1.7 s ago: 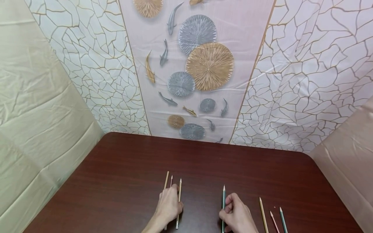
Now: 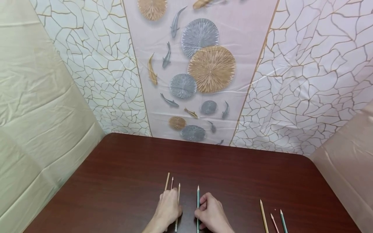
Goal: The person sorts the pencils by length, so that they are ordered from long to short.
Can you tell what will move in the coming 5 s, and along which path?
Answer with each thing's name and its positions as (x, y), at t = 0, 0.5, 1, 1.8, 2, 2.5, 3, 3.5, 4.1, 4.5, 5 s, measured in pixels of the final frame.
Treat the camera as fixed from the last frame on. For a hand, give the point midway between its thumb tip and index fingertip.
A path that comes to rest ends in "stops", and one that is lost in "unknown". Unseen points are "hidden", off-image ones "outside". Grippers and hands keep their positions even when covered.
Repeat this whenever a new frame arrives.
long teal pencil: (198, 210) (191, 208) (187, 208) (186, 209) stops
right hand: (202, 207) (196, 205) (192, 204) (188, 203) stops

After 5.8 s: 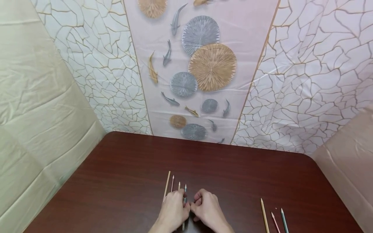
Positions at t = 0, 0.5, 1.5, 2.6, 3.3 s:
left hand: (191, 199) (196, 200) (213, 201) (224, 204) (231, 202)
right hand: (195, 201) (207, 203) (234, 202) (261, 201) (270, 200)

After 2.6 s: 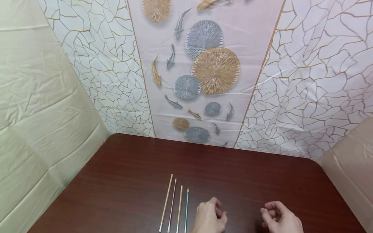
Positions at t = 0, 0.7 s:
right hand: (265, 206) (274, 206)

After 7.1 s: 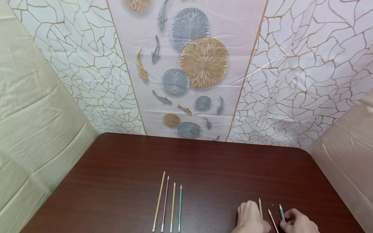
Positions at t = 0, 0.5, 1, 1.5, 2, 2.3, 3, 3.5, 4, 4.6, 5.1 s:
shorter yellow pencil: hidden (257, 214) (249, 212) (241, 211) (229, 208) (224, 207) (209, 208) (201, 203) (196, 204) (191, 205) (190, 207)
short teal pencil: hidden hidden hidden (263, 213) (253, 210) (249, 209) (240, 210) (237, 209) (234, 209) (231, 208) (231, 209)

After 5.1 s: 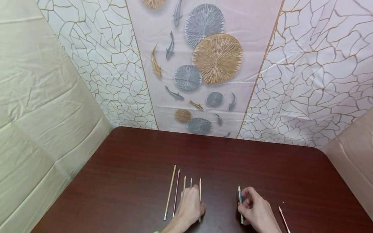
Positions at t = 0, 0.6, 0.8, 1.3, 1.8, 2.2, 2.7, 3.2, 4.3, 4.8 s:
short teal pencil: (241, 205) (239, 205) (238, 205) (238, 206) (236, 206) (230, 206) (221, 206) (215, 206) (208, 207) (207, 207)
right hand: (244, 201) (243, 201) (242, 201) (241, 202) (238, 202) (233, 202) (224, 202) (218, 202) (212, 201) (211, 202)

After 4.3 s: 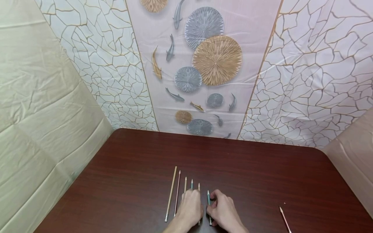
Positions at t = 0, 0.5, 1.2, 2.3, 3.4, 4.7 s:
left hand: (202, 203) (201, 203) (202, 202) (202, 203) (194, 193) (173, 193)
right hand: (212, 202) (211, 203) (210, 202) (209, 202) (215, 201) (279, 204)

